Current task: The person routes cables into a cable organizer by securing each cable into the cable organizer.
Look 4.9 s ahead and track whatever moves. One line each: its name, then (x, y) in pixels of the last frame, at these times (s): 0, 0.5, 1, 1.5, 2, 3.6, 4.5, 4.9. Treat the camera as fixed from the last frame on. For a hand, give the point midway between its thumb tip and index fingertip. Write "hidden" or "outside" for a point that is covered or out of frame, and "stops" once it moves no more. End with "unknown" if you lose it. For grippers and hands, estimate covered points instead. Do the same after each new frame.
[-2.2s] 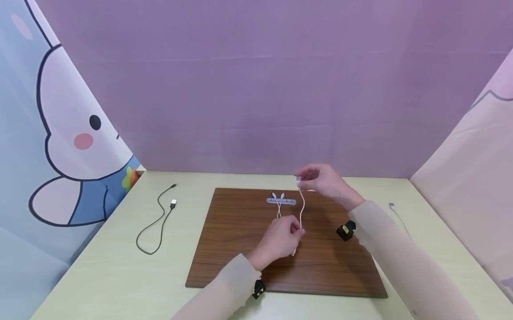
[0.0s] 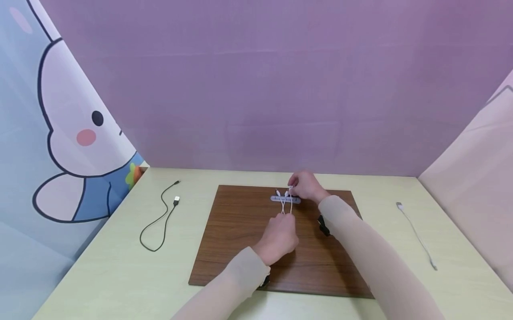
white USB cable: (417, 236) (417, 236) (417, 236) (417, 236) (417, 236) (417, 236) (401, 231) (394, 229)
right hand: (287, 189) (287, 190) (287, 192) (302, 188) (334, 194) (397, 204) unknown

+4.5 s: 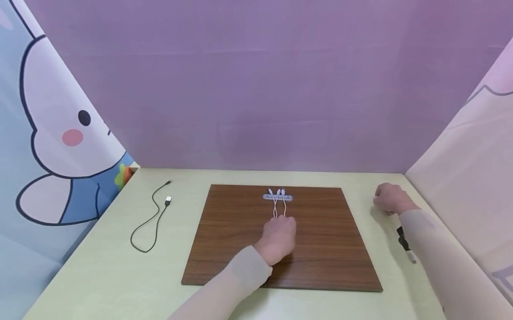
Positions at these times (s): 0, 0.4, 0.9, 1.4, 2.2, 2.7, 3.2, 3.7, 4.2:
white USB cable: (386, 222) (381, 223) (367, 226) (360, 222) (342, 217) (322, 218) (301, 215) (294, 208) (289, 208)
left hand: (289, 237) (288, 237) (287, 240) (289, 235) (278, 216) (276, 213) (294, 224) (294, 222) (289, 229)

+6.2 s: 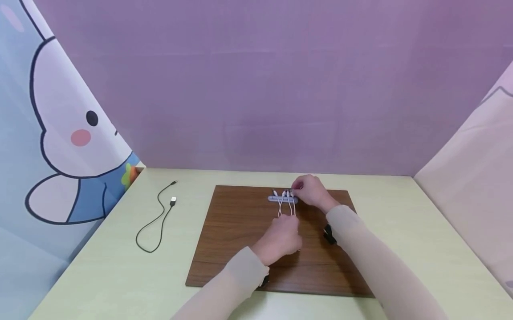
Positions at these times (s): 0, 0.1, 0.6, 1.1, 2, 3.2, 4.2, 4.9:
black USB cable: (137, 240) (137, 240) (137, 240) (137, 240) (137, 240) (173, 183) (175, 183) (173, 245)
white cable with slim plug: (281, 211) (281, 211) (281, 211) (279, 229) (284, 213) (285, 216) (290, 228) (290, 228)
left hand: (295, 239) (294, 238) (271, 227) (264, 223) (245, 216) (172, 197) (175, 198) (196, 190)
right hand: (291, 191) (291, 192) (281, 211) (278, 229) (285, 240) (292, 242) (284, 228) (274, 218)

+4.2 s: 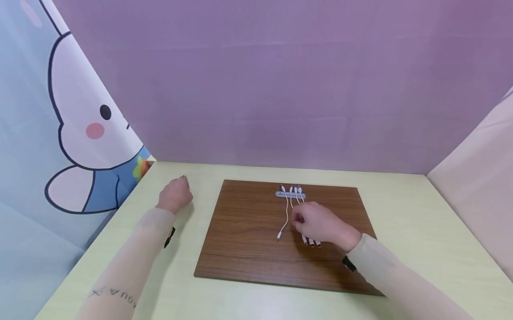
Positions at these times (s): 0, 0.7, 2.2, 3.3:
black USB cable: (184, 177) (183, 237) (216, 240) (253, 240)
left hand: (185, 191) (205, 185) (232, 178) (259, 172)
right hand: (292, 224) (281, 214) (227, 204) (255, 211)

